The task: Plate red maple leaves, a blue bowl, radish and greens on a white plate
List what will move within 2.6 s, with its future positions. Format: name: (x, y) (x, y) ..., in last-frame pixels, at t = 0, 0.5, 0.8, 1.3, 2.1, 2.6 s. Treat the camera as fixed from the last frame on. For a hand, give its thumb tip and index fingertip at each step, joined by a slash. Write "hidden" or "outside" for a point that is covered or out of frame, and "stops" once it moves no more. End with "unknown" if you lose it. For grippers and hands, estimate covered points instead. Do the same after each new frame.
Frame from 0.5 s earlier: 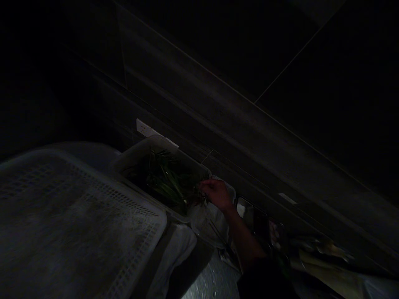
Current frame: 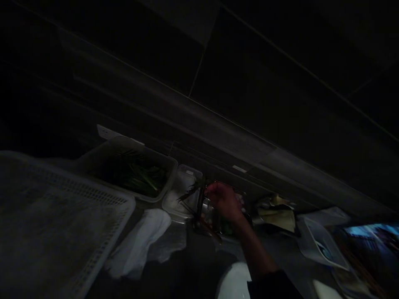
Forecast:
sprig of red maple leaves: (192, 192) outside outside outside outside outside
right hand: (208, 194)/(207, 193) outside outside outside outside outside

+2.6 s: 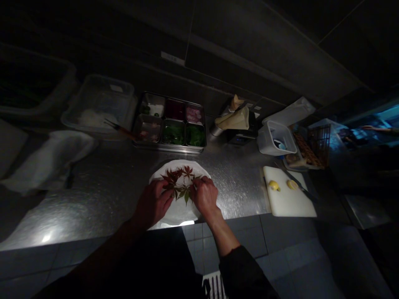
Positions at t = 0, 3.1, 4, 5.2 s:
small blue fish-shaped bowl: hidden (271, 156) (174, 192) (174, 192)
left hand: (171, 197)/(174, 191) (222, 201)/(212, 205) (161, 197)/(161, 202) unknown
right hand: (193, 186)/(193, 184) (289, 151)/(283, 154) (187, 185)/(189, 193) (181, 173)/(180, 171)

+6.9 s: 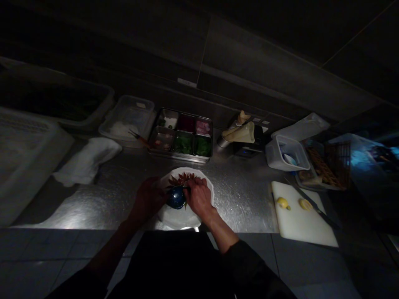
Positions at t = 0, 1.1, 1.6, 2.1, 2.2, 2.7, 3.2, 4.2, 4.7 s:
clump of shredded white radish: hidden hidden hidden hidden hidden hidden (124, 124) (144, 98) (176, 193)
left hand: (167, 194)/(163, 194) (127, 198)/(123, 202) (70, 181)/(73, 170) (58, 167)/(62, 152) (68, 160)/(69, 143) (85, 130)/(88, 122) (86, 136)/(89, 129) (116, 123)/(120, 123) (145, 188)/(150, 174)
right hand: (187, 189)/(188, 186) (211, 164)/(209, 162) (124, 120)/(129, 122) unknown

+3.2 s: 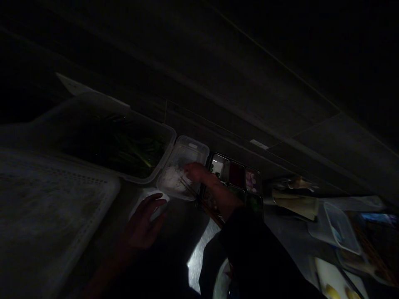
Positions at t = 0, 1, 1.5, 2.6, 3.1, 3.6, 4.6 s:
clump of shredded white radish: (183, 175) (292, 230) outside outside outside hidden hidden
green shiso leaf: hidden hidden hidden hidden (272, 223) outside outside
left hand: (163, 214)/(165, 202) (196, 198)/(191, 187) outside outside outside unknown
right hand: (189, 175)/(185, 174) (320, 252)/(305, 231) outside outside (277, 227)/(272, 228) outside outside

